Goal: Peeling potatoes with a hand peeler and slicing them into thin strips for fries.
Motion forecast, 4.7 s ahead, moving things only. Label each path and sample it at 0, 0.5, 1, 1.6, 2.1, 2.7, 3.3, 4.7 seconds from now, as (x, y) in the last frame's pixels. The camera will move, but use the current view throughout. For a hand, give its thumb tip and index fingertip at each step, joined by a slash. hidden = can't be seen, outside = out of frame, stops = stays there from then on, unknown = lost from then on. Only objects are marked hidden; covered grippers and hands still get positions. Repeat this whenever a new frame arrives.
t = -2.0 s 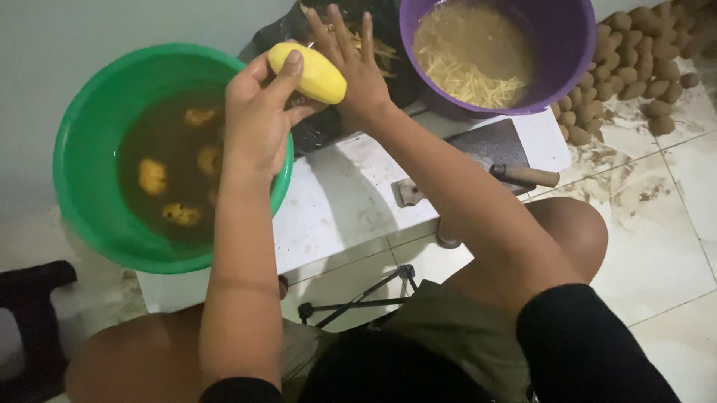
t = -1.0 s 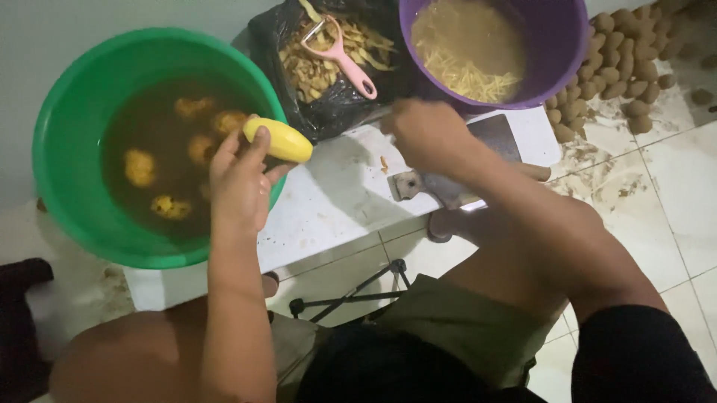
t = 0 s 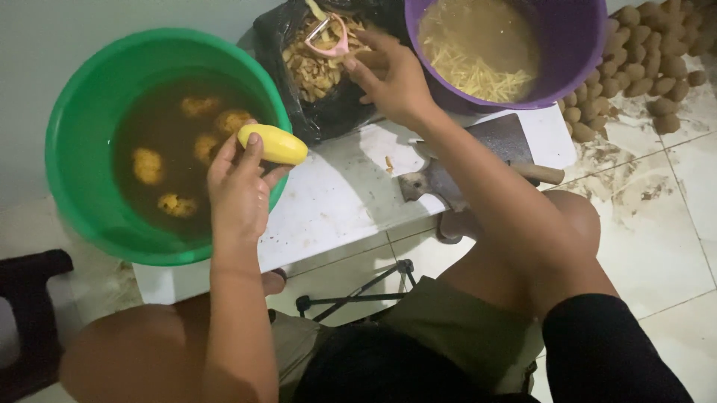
peeled yellow potato: (273, 144) (273, 144) (273, 144) (272, 145) (271, 146) (271, 145) (299, 157) (325, 179)
wooden-handled knife: (515, 170) (515, 170) (515, 170) (515, 170) (515, 170) (515, 170) (495, 163) (409, 199)
dark cutting board: (482, 162) (482, 162) (482, 162) (482, 162) (482, 162) (482, 162) (482, 162) (386, 190)
left hand: (254, 136)/(256, 121) (253, 136)/(256, 123) (249, 135)/(253, 124) (248, 136)/(255, 127) (246, 139)/(256, 129) (246, 138)/(258, 127) (278, 152)/(278, 125) (312, 172)/(310, 154)
right hand: (346, 64)/(356, 32) (381, 90)/(362, 53) (392, 171)/(393, 158) (393, 167)/(388, 155) (375, 148)/(374, 138) (368, 79)/(361, 78) (498, 173)/(516, 143) (417, 202)/(432, 178)

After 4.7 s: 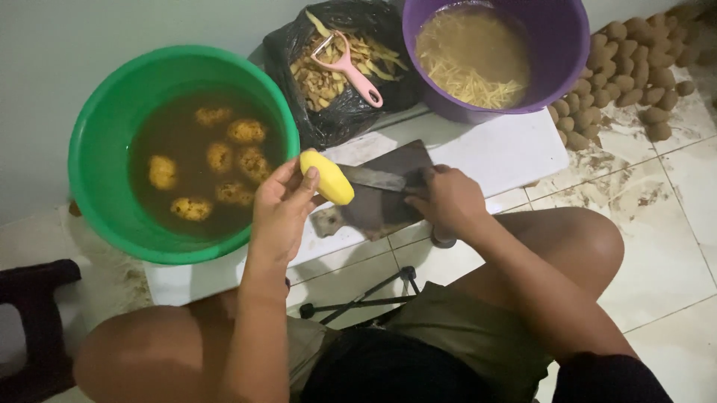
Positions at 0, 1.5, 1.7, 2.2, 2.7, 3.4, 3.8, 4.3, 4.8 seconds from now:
peeled yellow potato: (327, 177) (381, 190) (381, 191) (380, 191) (379, 192) (375, 192) stops
wooden-handled knife: (403, 185) (416, 227) (409, 223) (404, 227) (400, 228) (393, 215) (407, 218) (418, 207) (401, 220)
left hand: (315, 170)/(313, 155) (374, 186)/(365, 174) (376, 187)/(366, 177) (372, 191)/(366, 185) (370, 192)/(367, 187) (368, 189)/(363, 177) (367, 190)/(363, 171) (365, 198)/(352, 178) (365, 196)/(357, 194)
right hand: (414, 200)/(427, 178) (420, 254)/(420, 243) (413, 253)/(416, 240) (402, 256)/(413, 266) (400, 255)/(411, 268) (391, 240)/(403, 251) (416, 243)/(414, 254) (426, 234)/(421, 245) (406, 247)/(408, 259)

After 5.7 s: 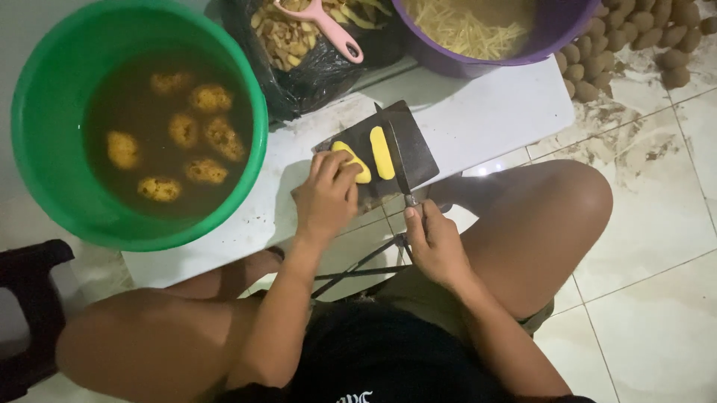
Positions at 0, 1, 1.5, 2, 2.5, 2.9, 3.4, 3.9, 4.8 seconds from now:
peeled yellow potato: (351, 162) (356, 174) (355, 173) (354, 174) (351, 175) (353, 178) (348, 172) (360, 167) (330, 152)
wooden-handled knife: (403, 185) (388, 206) (377, 212) (376, 214) (369, 205) (374, 205) (379, 189) (437, 163) (401, 184)
left hand: (348, 175)/(359, 170) (352, 182)/(349, 167) (349, 179)/(350, 173) (346, 181)/(348, 178) (347, 177)/(349, 177) (349, 178)/(349, 177) (359, 183)/(347, 171) (366, 175)/(390, 141) (330, 157)/(317, 143)
right hand: (413, 211)/(412, 223) (396, 227)/(401, 236) (386, 240)/(394, 239) (380, 240)/(393, 250) (373, 226)/(387, 238) (383, 224)/(389, 239) (386, 208)/(391, 223) (447, 185)/(424, 201) (412, 206)/(403, 217)

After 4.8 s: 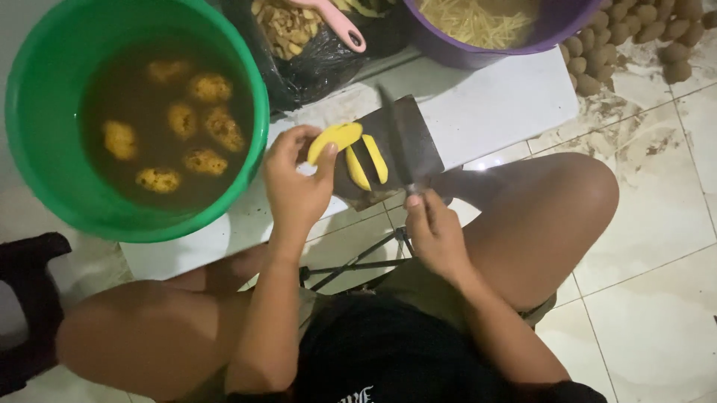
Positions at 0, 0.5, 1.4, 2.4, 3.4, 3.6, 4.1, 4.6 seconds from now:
peeled yellow potato: (334, 141) (316, 173) (345, 168) (411, 25) (488, 26) outside (501, 14) (507, 26)
wooden-handled knife: (406, 174) (373, 208) (400, 184) (380, 164) stops
purple plastic basin: (500, 11) (500, 11) (500, 11) (500, 11) (500, 11) outside (539, 12) (521, 19)
left hand: (333, 145)/(320, 131) (310, 173)/(299, 163) (348, 176)/(341, 182) (414, 5)/outside (506, 9)/outside outside (505, 7)/outside (496, 31)/(509, 13)
right hand: (416, 197)/(406, 208) (377, 232)/(390, 241) (405, 208)/(414, 220) (386, 196)/(391, 170) (510, 108)/(495, 117) (529, 117)/(511, 126) (576, 43)/(578, 49) (513, 50)/(522, 55)

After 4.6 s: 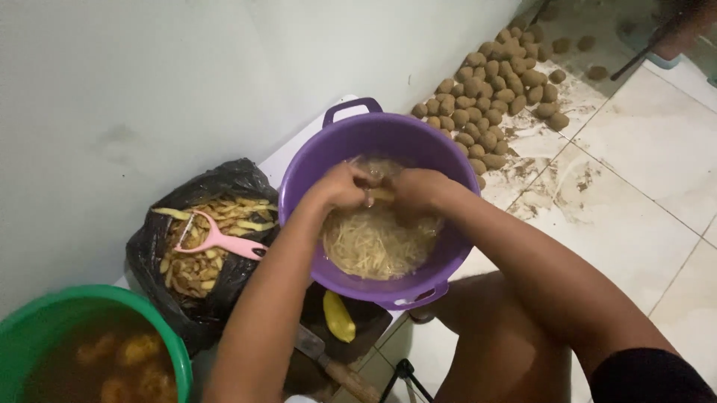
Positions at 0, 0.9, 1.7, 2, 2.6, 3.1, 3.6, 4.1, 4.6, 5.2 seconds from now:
peeled yellow potato: (380, 195) (380, 196) (398, 186) (377, 185) (388, 200) (366, 206) (266, 309) (262, 402) (302, 380) (304, 382)
wooden-handled knife: (320, 355) (320, 355) (320, 355) (320, 355) (320, 355) (320, 355) (320, 355) (331, 358) (355, 367) (353, 387)
left hand: (373, 203)/(378, 182) (373, 202)/(379, 195) (365, 198)/(367, 185) (372, 203)/(377, 185) (351, 228)/(348, 224) (379, 213)/(370, 225) (264, 309)/(247, 287) outside/(261, 399) (324, 389)/(320, 385) (308, 391)/(302, 386)
right hand: (392, 213)/(403, 209) (388, 202)/(386, 198) (406, 189)/(394, 175) (387, 184)/(372, 177) (400, 192)/(389, 181) (373, 201)/(373, 194) (336, 390)/(342, 392) (343, 399)/(348, 367) outside/(369, 385) outside

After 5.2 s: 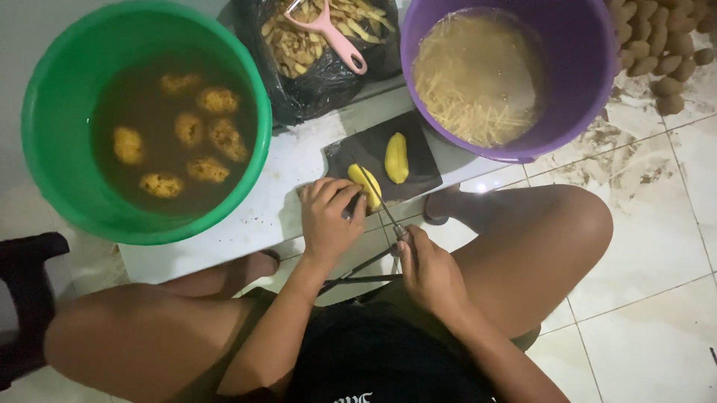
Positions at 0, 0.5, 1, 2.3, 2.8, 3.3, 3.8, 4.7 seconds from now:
peeled yellow potato: (364, 186) (365, 185) (365, 186) (364, 191) (362, 188) (339, 181) (351, 186) (358, 183)
wooden-handled knife: (391, 217) (391, 220) (389, 220) (399, 200) (405, 196) (391, 208) (396, 204) (397, 204)
left hand: (364, 195)/(362, 188) (363, 194)/(361, 189) (362, 194)/(362, 192) (355, 197)/(368, 184) (346, 191)/(358, 180) (346, 184)/(327, 165) (328, 194)/(341, 170) (362, 188)/(355, 187)
right hand: (401, 246)/(406, 231) (402, 249)/(406, 233) (395, 247)/(406, 234) (408, 222)/(409, 225) (415, 217)/(412, 215) (400, 233)/(406, 226) (404, 227)/(411, 222) (403, 225)/(407, 228)

